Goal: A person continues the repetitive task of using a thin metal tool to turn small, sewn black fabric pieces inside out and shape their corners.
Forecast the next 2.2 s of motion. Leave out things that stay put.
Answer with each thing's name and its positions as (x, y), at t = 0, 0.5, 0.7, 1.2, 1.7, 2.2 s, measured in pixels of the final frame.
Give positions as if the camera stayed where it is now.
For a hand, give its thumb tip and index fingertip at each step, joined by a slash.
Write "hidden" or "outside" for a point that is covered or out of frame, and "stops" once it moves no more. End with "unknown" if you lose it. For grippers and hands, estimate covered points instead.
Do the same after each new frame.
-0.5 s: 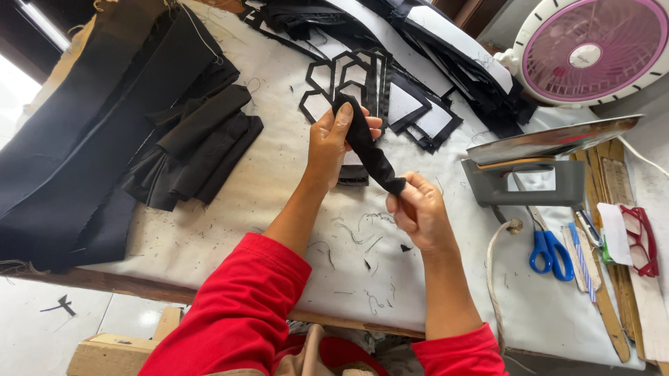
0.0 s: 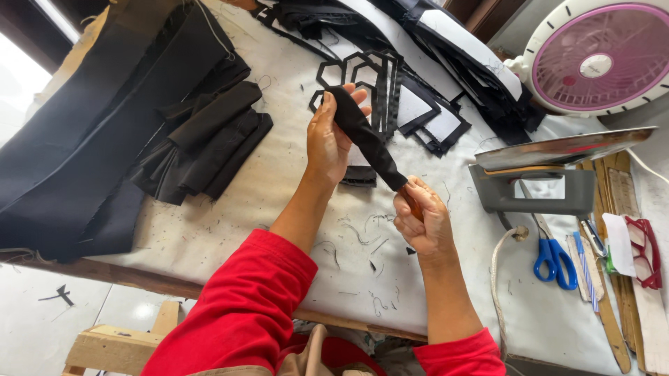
narrow black sewn fabric strip: (365, 139) (325, 92) (297, 82) (419, 177) (339, 103) (405, 137)
thin metal tool with orange handle: (398, 185) (423, 157) (416, 180) (409, 171) (402, 161) (402, 161)
left hand: (329, 99)/(351, 91) (278, 84)/(293, 77) (245, 87)/(254, 78) (423, 153)/(435, 155) (303, 80)/(300, 60) (384, 106)/(394, 89)
right hand: (411, 190)/(406, 191) (439, 186)/(438, 194) (439, 204)/(439, 209) (410, 165)/(398, 168) (396, 196)/(373, 183) (408, 170)/(424, 157)

